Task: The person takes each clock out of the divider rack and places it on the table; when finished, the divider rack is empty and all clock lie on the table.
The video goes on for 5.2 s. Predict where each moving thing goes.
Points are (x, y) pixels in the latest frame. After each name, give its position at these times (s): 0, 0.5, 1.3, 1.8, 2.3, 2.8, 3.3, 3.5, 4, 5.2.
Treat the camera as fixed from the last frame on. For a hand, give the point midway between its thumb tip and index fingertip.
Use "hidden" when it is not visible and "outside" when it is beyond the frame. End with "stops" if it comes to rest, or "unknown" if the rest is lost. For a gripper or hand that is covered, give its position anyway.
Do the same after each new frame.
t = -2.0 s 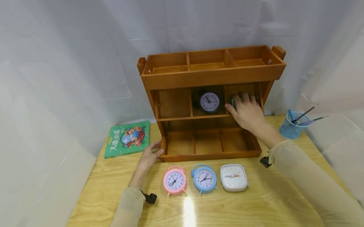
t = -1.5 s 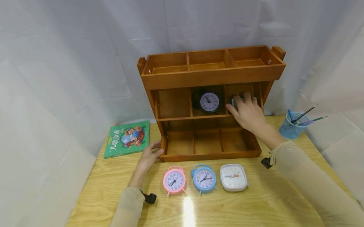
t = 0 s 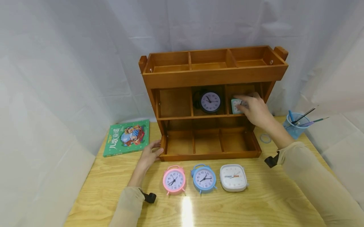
mint green square alarm clock: (239, 105) (240, 103) (240, 97) (242, 97) (259, 111) (266, 160) (261, 176) stops
right hand: (229, 102) (230, 99) (239, 91) (242, 91) (256, 105) (256, 152) (251, 167) (251, 166) (250, 171) (221, 130)

